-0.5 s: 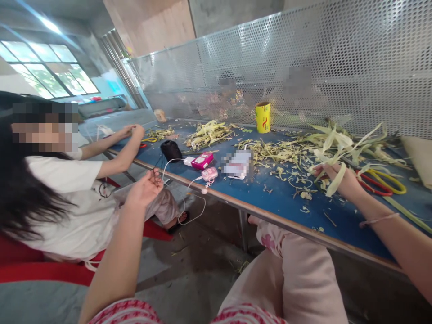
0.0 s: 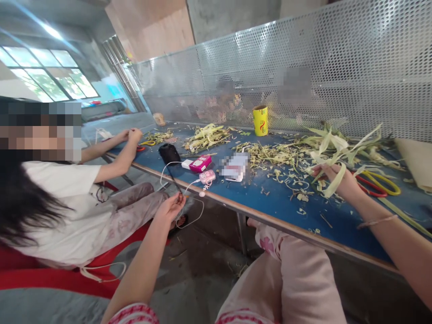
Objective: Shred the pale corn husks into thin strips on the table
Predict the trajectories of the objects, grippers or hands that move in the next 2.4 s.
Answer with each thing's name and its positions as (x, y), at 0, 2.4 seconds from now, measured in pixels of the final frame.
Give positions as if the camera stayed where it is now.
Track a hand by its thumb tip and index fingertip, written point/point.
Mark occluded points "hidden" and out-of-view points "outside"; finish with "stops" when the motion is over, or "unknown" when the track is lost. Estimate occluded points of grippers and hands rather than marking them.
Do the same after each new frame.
thin black cord: (178, 189) (162, 189)
left hand: (178, 195)/(178, 192) (156, 200)/(159, 203)

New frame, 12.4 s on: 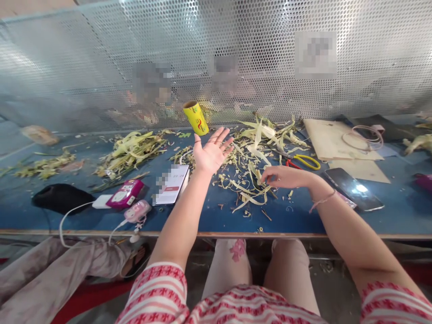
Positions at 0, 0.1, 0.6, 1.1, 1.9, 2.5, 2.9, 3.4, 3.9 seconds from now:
thin black cord: (233, 167) (236, 160) (238, 157) (242, 154) (247, 153) (254, 147) (269, 154) (266, 150) (267, 148)
left hand: (194, 131)/(224, 129) (201, 133)/(232, 132) (216, 141)/(238, 138) (226, 140)/(237, 144) (225, 137)/(234, 145) (227, 137)/(229, 149) (245, 161)/(242, 161) (228, 141)/(233, 154) (231, 143)/(226, 151)
right hand: (274, 159)/(271, 166) (279, 171)/(272, 172) (236, 173)/(240, 166) (250, 151)/(250, 155) (261, 147)/(267, 150) (283, 143)/(285, 144) (303, 128)/(307, 135) (316, 123)/(321, 134) (345, 130)/(344, 136)

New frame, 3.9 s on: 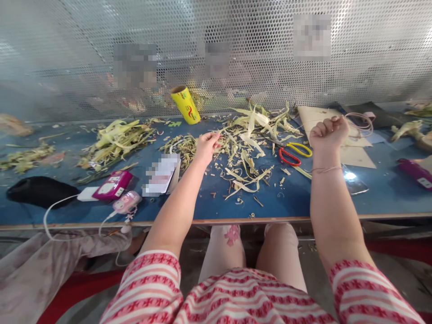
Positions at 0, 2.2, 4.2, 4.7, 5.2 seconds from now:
right hand: (338, 115)/(337, 121) outside unknown

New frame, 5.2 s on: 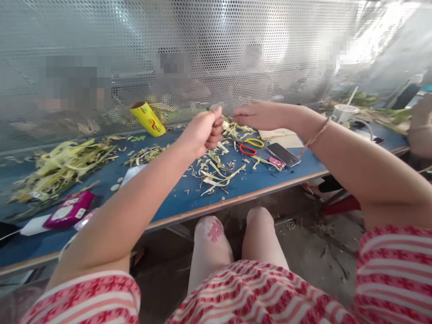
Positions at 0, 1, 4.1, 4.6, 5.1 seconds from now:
partly shredded pale corn husk: (217, 178) (296, 161) hidden hidden hidden
left hand: (223, 104)/(220, 120) (89, 111)/(71, 123) unknown
right hand: (234, 120)/(242, 126) (312, 124)/(319, 131) unknown

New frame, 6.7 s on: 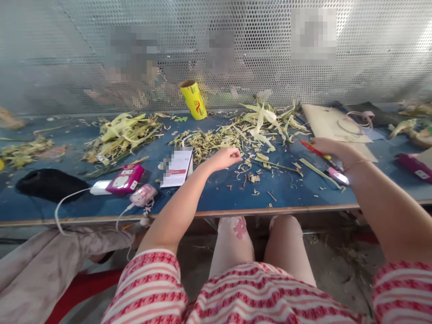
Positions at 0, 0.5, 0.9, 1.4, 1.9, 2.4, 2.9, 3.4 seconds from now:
scissors with red and yellow handles: hidden (314, 180) (273, 200) (267, 190) (260, 157) (258, 156) (261, 157) (261, 159)
left hand: (241, 159)/(238, 161) (242, 161)/(233, 160) (244, 152)/(234, 159) (245, 152)/(235, 160) (230, 138)/(223, 147) (227, 136)/(222, 145) (235, 141)/(228, 150) (232, 138)/(227, 149)

